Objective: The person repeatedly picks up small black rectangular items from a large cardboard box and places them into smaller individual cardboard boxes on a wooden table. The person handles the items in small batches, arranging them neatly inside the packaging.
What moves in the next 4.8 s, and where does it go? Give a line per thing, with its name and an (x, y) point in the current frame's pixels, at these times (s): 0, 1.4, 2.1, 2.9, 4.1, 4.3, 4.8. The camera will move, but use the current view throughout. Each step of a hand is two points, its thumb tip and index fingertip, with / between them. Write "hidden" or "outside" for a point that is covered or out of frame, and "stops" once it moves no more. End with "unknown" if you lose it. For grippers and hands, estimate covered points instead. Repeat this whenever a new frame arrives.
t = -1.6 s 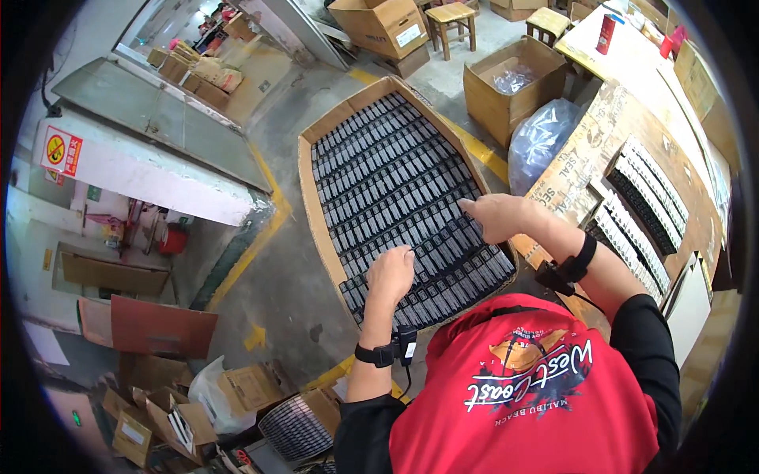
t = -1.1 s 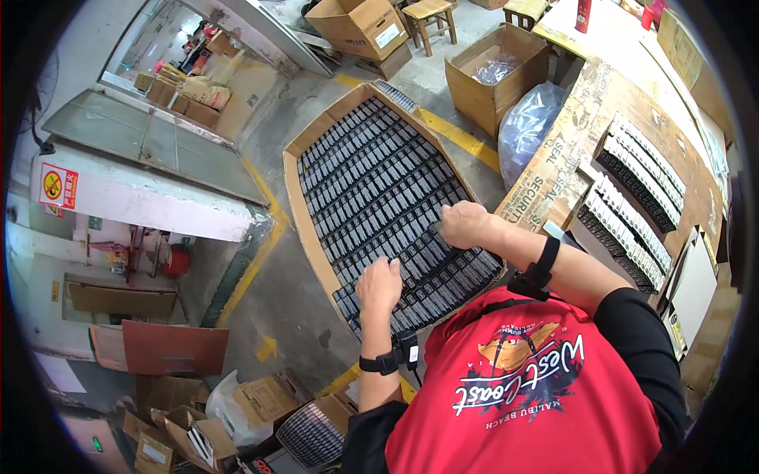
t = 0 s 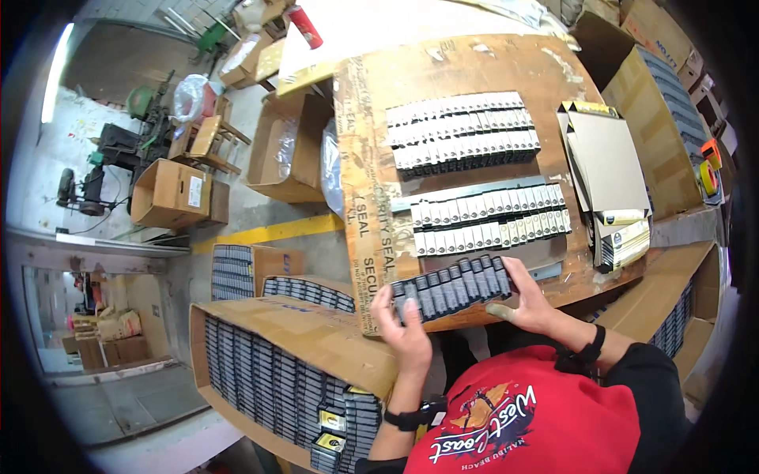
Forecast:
row of small black packaged items: (451, 288) (470, 261) stops
small black and yellow packet: hidden (518, 257) (525, 255) (297, 398) (329, 408) stops
left hand: (409, 302)/(390, 288) (472, 279)/(470, 252) (441, 289)/(434, 267) (328, 422)/(325, 406) (430, 324)/(425, 312) (420, 277)/(412, 269) (426, 264)/(424, 261)
right hand: (488, 308)/(496, 260) (523, 266)/(523, 264) (524, 260)/(530, 259) (309, 393)/(303, 382) (445, 274)/(437, 251) (441, 276)/(434, 253) (449, 277)/(442, 255)

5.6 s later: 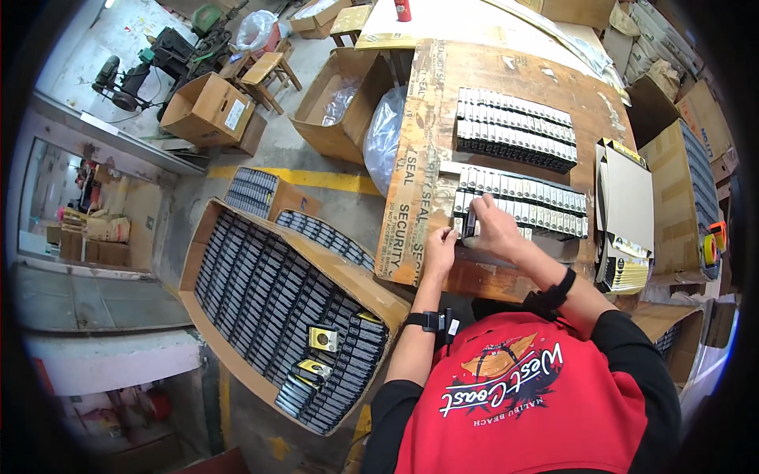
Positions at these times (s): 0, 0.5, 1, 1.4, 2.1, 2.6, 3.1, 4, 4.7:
row of small black packaged items: (502, 234) (502, 234) (502, 234) (502, 234) (477, 240) (485, 231) stops
row of small black packaged items: hidden hidden hidden hidden hidden hidden hidden (649, 367) (696, 312)
small black and yellow packet: (471, 222) (508, 231) (511, 235) (553, 250) hidden hidden hidden hidden hidden
left hand: (454, 230)/(453, 229) (462, 227)/(455, 215) (520, 251)/(506, 207) (492, 234)/(490, 213) (431, 216)/(437, 222) (432, 197)/(432, 192) (622, 250)/(627, 245) (649, 356)/(650, 350) (698, 296)/(695, 282)
right hand: (470, 238)/(477, 212) (530, 229)/(523, 222) (528, 252)/(526, 233) (549, 258)/(553, 253) (502, 250)/(507, 250) (506, 244)/(512, 247) (624, 363)/(622, 351) (643, 381)/(640, 379) (694, 340)/(698, 339)

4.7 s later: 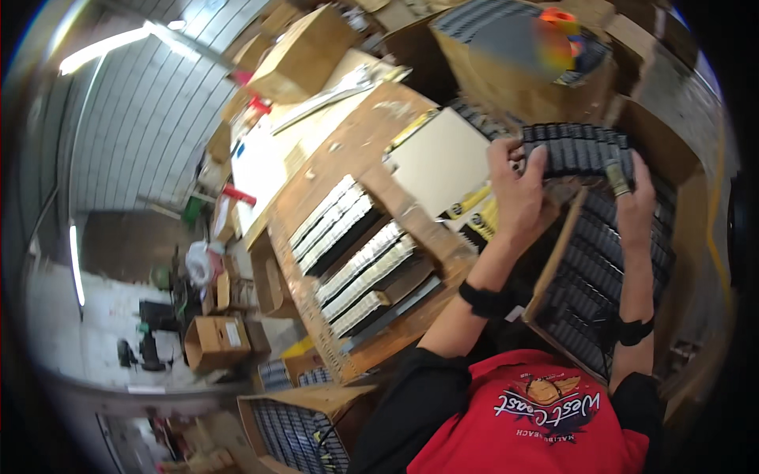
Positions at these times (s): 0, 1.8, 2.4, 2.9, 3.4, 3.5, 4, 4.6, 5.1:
row of small black packaged items: (359, 313) (359, 313) (359, 313) (363, 318) (305, 258) (309, 252) stops
row of small black packaged items: (575, 150) (414, 272) (399, 288) (402, 289) (337, 226) (339, 221) (338, 211) stops
cardboard tray with rows of items: (370, 280) (370, 280) (370, 280) (372, 285) (312, 226) (316, 223) stops
flat carton with yellow flaps: (441, 164) (441, 164) (441, 164) (441, 164) (441, 164) (441, 164) (450, 163) (403, 219) (384, 278)
flat carton with yellow flaps: hidden hidden hidden hidden hidden hidden hidden (472, 220) (441, 294)
left hand: (540, 151)/(522, 147) (398, 282)/(387, 260) (356, 306)/(363, 312) (341, 318)/(350, 318) (283, 264)/(292, 260) (286, 258)/(293, 254) (278, 275)/(282, 272) (355, 289)/(366, 288) (343, 316)/(348, 320)
right hand: (615, 166)/(627, 151) (423, 245)/(420, 220) (405, 269)/(396, 239) (407, 274)/(417, 238) (340, 211)/(356, 182) (341, 208)/(358, 179) (461, 210)/(455, 194) (385, 287)/(381, 283) (456, 275)/(450, 264)

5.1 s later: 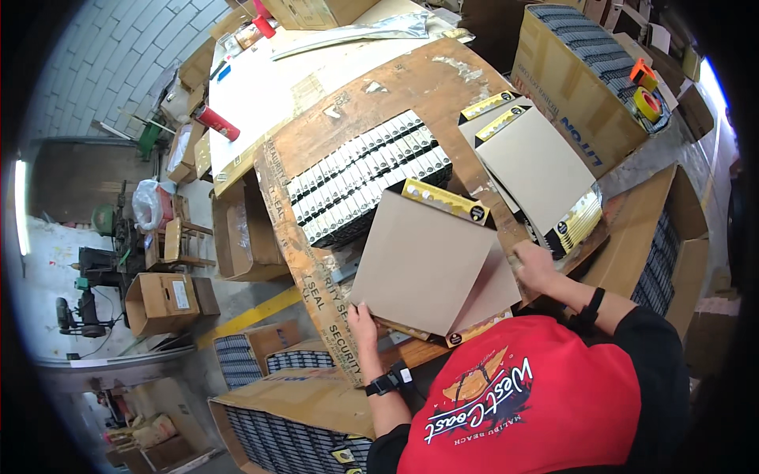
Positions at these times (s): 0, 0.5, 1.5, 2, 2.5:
flat carton with yellow flaps: (421, 261) (420, 273) (456, 299) (441, 282) (427, 281)
flat carton with yellow flaps: (486, 288) (523, 199) (537, 169) stops
left hand: (363, 302)/(367, 306) (359, 309)/(361, 304) (387, 301)/(383, 291) (377, 272)/(375, 264) (409, 339)/(409, 333)
right hand: (514, 272)/(510, 260) (562, 220)/(560, 215) (477, 243)/(473, 238) (453, 230)/(453, 224) (447, 226)/(446, 218)

